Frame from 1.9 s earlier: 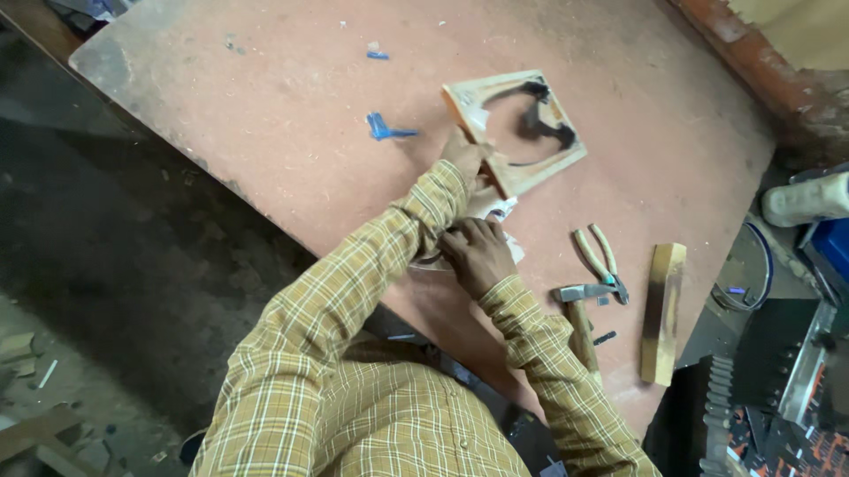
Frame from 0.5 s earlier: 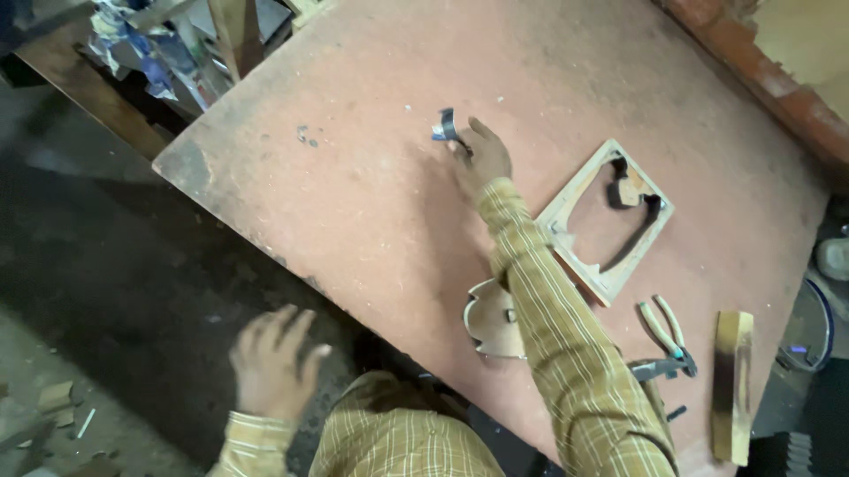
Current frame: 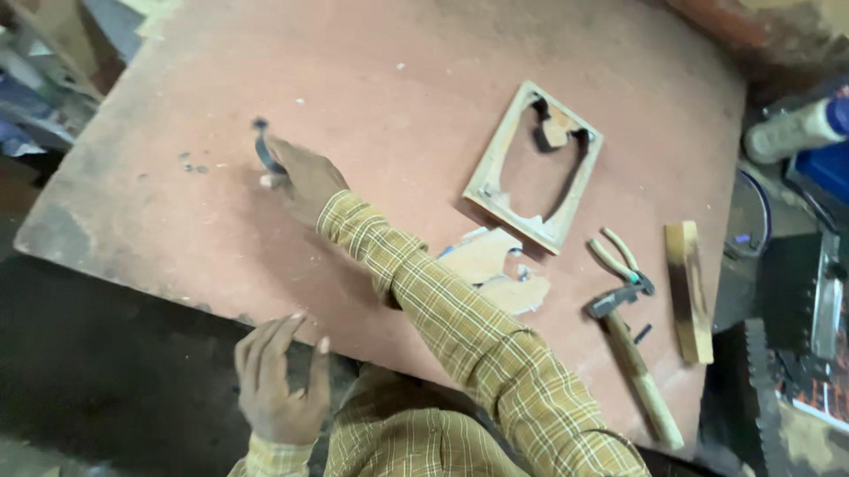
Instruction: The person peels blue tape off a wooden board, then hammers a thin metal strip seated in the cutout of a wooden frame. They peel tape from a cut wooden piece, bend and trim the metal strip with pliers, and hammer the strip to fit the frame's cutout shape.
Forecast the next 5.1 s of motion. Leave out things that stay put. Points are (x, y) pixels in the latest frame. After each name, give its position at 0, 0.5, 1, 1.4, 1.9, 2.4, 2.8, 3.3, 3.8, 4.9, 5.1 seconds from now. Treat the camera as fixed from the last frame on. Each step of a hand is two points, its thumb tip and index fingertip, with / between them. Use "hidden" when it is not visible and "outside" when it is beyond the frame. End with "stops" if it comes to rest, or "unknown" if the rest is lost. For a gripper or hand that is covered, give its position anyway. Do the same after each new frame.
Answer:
forked cut wooden piece: (491, 272) (499, 289) (534, 297) (573, 321) (579, 345) (580, 378) (540, 362) (577, 381) (549, 371) (556, 434) (563, 426)
short C-shaped metal strip: (264, 150) (280, 127) stops
crumpled clear tape with blue bits: hidden hidden hidden hidden (596, 340) (594, 362) (650, 329) (643, 312) (656, 349) (731, 313) (581, 308)
short piece of blue tape: hidden hidden hidden hidden hidden hidden hidden (555, 445) hidden outside outside
left hand: (319, 339)/(295, 318) (456, 324)/(449, 275) (510, 330)/(507, 257) (549, 360)/(541, 289) (583, 365)/(547, 307) (586, 389)/(521, 326) (549, 364)/(487, 275) (531, 376)/(548, 278) (525, 379)/(516, 268) (503, 418)/(540, 316) (506, 400)/(554, 320)
right hand: (256, 181)/(260, 150) (581, 286)/(581, 276) (569, 330)/(566, 311) (615, 325)/(580, 304) (614, 358)/(583, 339) (617, 347)/(593, 364) (748, 287)/(731, 294) (587, 309)/(580, 294) (627, 336)/(600, 347) (683, 277)/(664, 288) (590, 311)/(581, 305)

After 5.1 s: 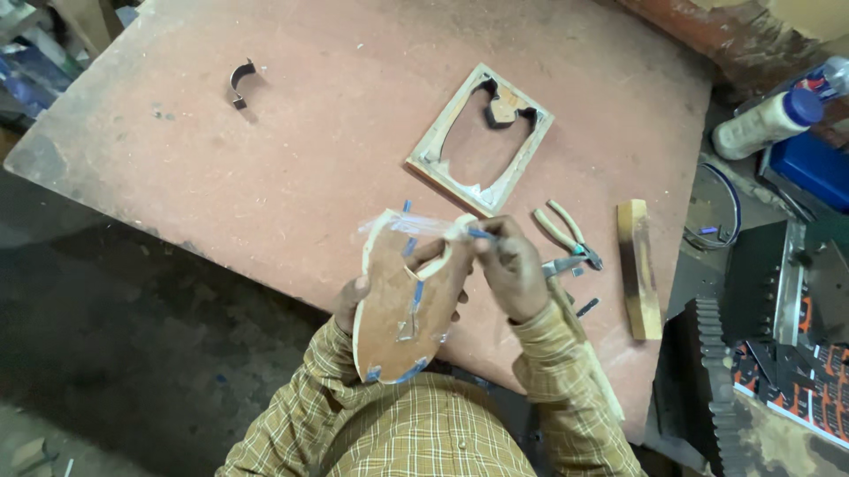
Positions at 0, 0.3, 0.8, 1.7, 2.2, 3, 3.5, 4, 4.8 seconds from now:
forked cut wooden piece: (409, 302) (405, 309) (349, 282) (39, 250) (105, 220) (205, 217) (222, 207) (239, 218) (249, 221)
crumpled clear tape with blue bits: (480, 238) (481, 277) (403, 240) (242, 324) (171, 375) hidden hidden hidden hidden
short piece of blue tape: (373, 374) (372, 378) (329, 358) (119, 323) (132, 318) (199, 301) (219, 285) (228, 289) hidden
left hand: (359, 277)/(446, 241) (371, 280)/(431, 237) (312, 262)/(378, 222) outside/(32, 173) outside/(120, 158) (106, 203)/(240, 149) (123, 188)/(253, 132) (177, 245)/(279, 158) (264, 267)/(253, 161)
right hand: (486, 239)/(483, 238) (477, 252)/(478, 248) (397, 243)/(392, 221) (233, 381)/(211, 355) (204, 369)/(211, 340) (279, 226)/(277, 212) (318, 279)/(328, 280) (318, 282)/(323, 291) (320, 287)/(321, 288)

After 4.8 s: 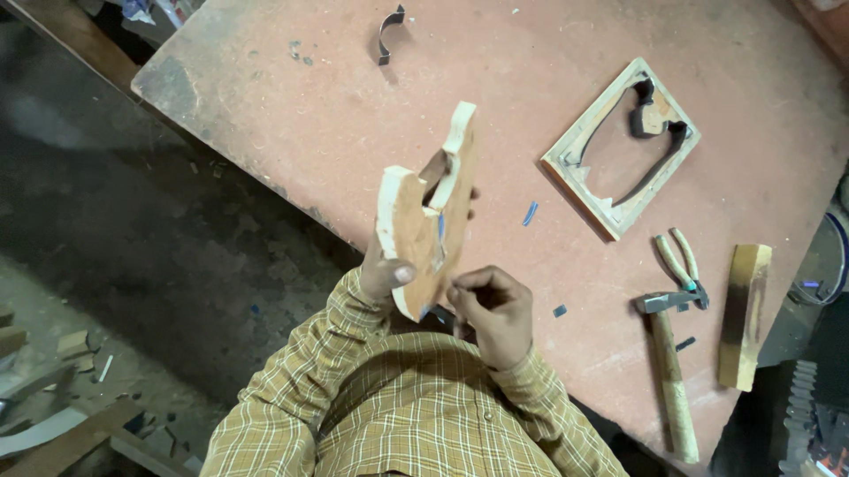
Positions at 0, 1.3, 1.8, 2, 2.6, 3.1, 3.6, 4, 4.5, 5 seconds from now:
forked cut wooden piece: (427, 225) (365, 199) (410, 219) (418, 219) (411, 212) (418, 225) (349, 141) (420, 199) (466, 246) (564, 298)
short piece of blue tape: hidden (372, 287) (400, 299) (407, 300) (464, 245) (512, 200) (379, 315) hidden hidden hidden
left hand: (442, 283)/(437, 155) (284, 172)/(385, 117) (351, 161)/(441, 146) (379, 171)/(452, 157) (362, 168)/(434, 144) (366, 186)/(442, 145) (269, 118)/(378, 58) (357, 169)/(460, 121) (432, 226)/(496, 173) (527, 265)/(521, 229)
right hand: (457, 293)/(457, 294) (455, 300)/(444, 282) (452, 303)/(441, 293) (457, 289)/(453, 282) (411, 318)/(426, 287) (514, 245)/(508, 236) (393, 324)/(392, 315) (405, 362)/(397, 345) (480, 277)/(507, 245) (591, 348)/(588, 304)

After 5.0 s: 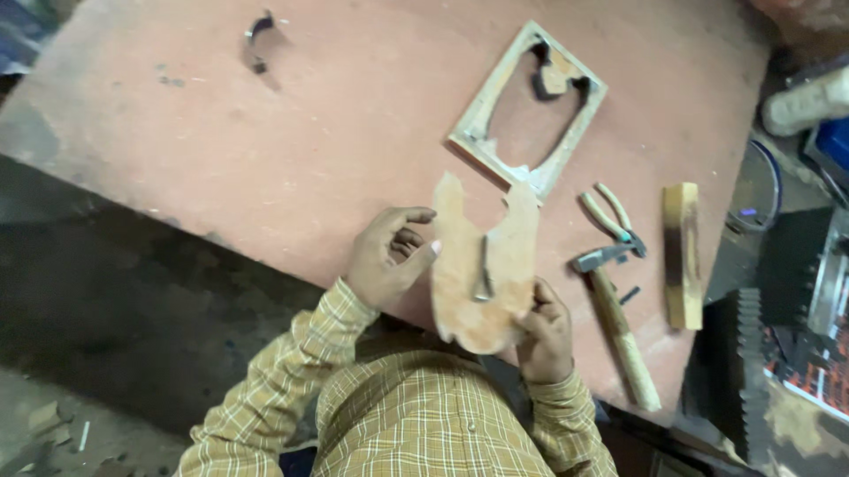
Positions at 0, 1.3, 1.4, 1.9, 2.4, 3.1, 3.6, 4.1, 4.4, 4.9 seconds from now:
rectangular wooden frame with cutout: (528, 110) (528, 110) (528, 110) (528, 110) (528, 110) (483, 182) (443, 233) stops
forked cut wooden piece: (483, 272) (649, 234) (641, 237) (639, 222) stops
small narrow blue strip: (447, 194) (447, 194) (447, 194) (456, 201) (347, 196) stops
small square metal offcut: (496, 285) (496, 285) (496, 285) (498, 281) (536, 257) (595, 172) stops
left hand: (435, 246)/(428, 210) (452, 170)/(450, 140) (445, 191)/(443, 168) (460, 200)/(456, 196) (460, 202)/(454, 174) (449, 253)/(463, 226) (462, 310)/(461, 272) (463, 307)/(467, 285) (446, 286)/(454, 286) (445, 298)/(407, 234)
right hand: (520, 316)/(514, 273) (652, 276)/(669, 251) (630, 278)/(656, 258) (501, 290)/(507, 281) (537, 253)/(540, 244) (591, 258)/(589, 245) (507, 268)/(519, 263) (510, 268)/(514, 264) (520, 264)/(525, 253) (516, 226)/(519, 216)

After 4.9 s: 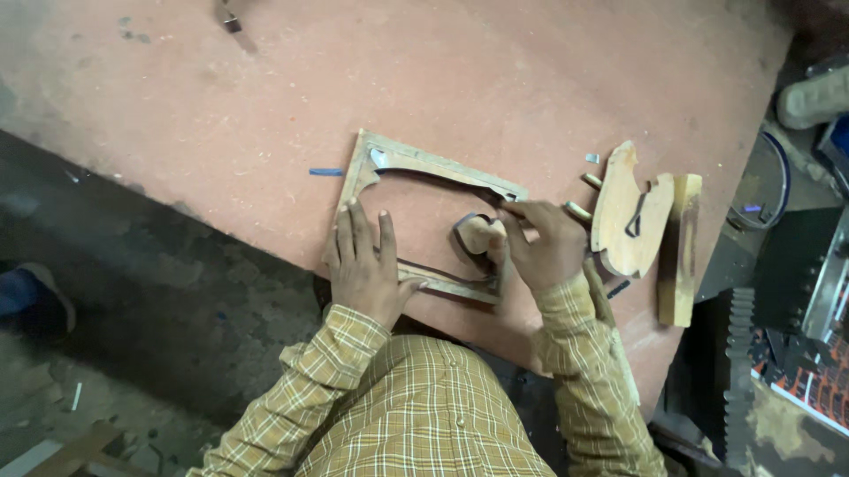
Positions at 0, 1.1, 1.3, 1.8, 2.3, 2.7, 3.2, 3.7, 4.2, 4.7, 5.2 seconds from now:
rectangular wooden frame with cutout: (430, 219) (424, 219) (424, 219) (425, 219) (425, 217) (424, 216) (425, 217) (421, 219) (457, 224) (466, 225) (464, 227)
forked cut wooden piece: (631, 212) (631, 212) (631, 212) (631, 212) (631, 212) (631, 212) (638, 207) (637, 165) (645, 118) stops
long bent metal strip: (418, 269) (259, 17) (234, 20) (166, 27) stops
pliers with cream handles: (585, 201) (585, 201) (585, 201) (585, 201) (585, 201) (585, 201) (585, 201) (585, 201) (601, 212) (648, 253) (642, 262)
left hand: (424, 284)/(385, 216) (257, 75)/(255, 46) (211, 7)/outside (448, 297)/(454, 266) (467, 277)/(465, 226) (475, 248)/(470, 238) (472, 293)/(476, 257) (448, 295)/(464, 280) (465, 296)/(481, 288) (498, 285)/(512, 260) (473, 328)/(486, 296)
right hand: (500, 213)/(504, 202) (508, 235)/(513, 218) (548, 255)/(551, 244) (513, 225)/(508, 213) (505, 223)/(498, 212) (496, 219)/(499, 210) (581, 246)/(642, 209) (602, 194)/(663, 170) (581, 213)/(598, 175) (626, 249)/(634, 246) (619, 258)/(638, 260)

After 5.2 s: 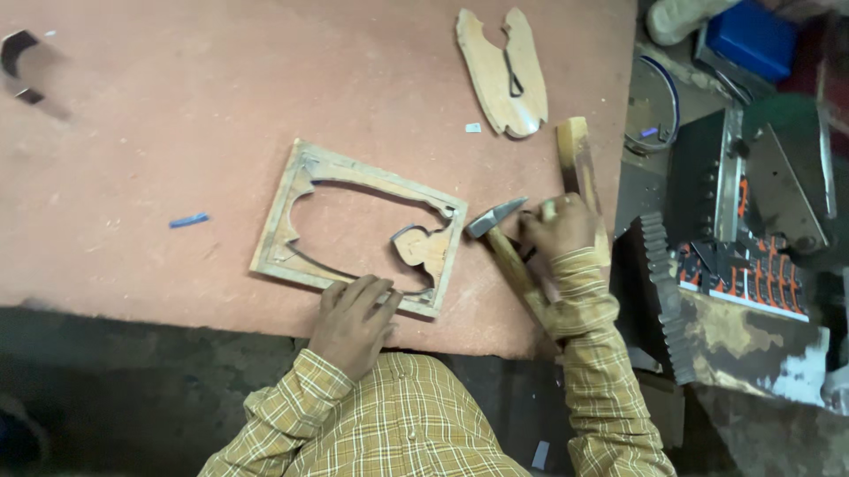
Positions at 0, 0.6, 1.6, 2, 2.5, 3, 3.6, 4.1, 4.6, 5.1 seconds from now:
pliers with cream handles: (544, 215) (488, 121) (480, 136) (512, 121) (513, 244) (498, 219) (485, 212) (484, 224) (477, 226) (487, 236)
left hand: (393, 330)/(396, 295) (388, 331)/(394, 297) (364, 337)/(367, 310) (355, 333)/(358, 307) (376, 307)/(370, 277) (414, 319)/(415, 253) (431, 304)/(424, 239) (437, 293)/(431, 234) (429, 303)/(426, 234) (415, 246)/(423, 218)
right hand: (525, 217)/(544, 213) (473, 123)/(483, 113) (466, 139)/(470, 129) (492, 125)/(489, 106) (571, 193)/(544, 191) (571, 195)/(546, 183) (520, 179)/(529, 172) (520, 182)/(526, 184) (505, 202)/(494, 188) (581, 199)/(555, 175)

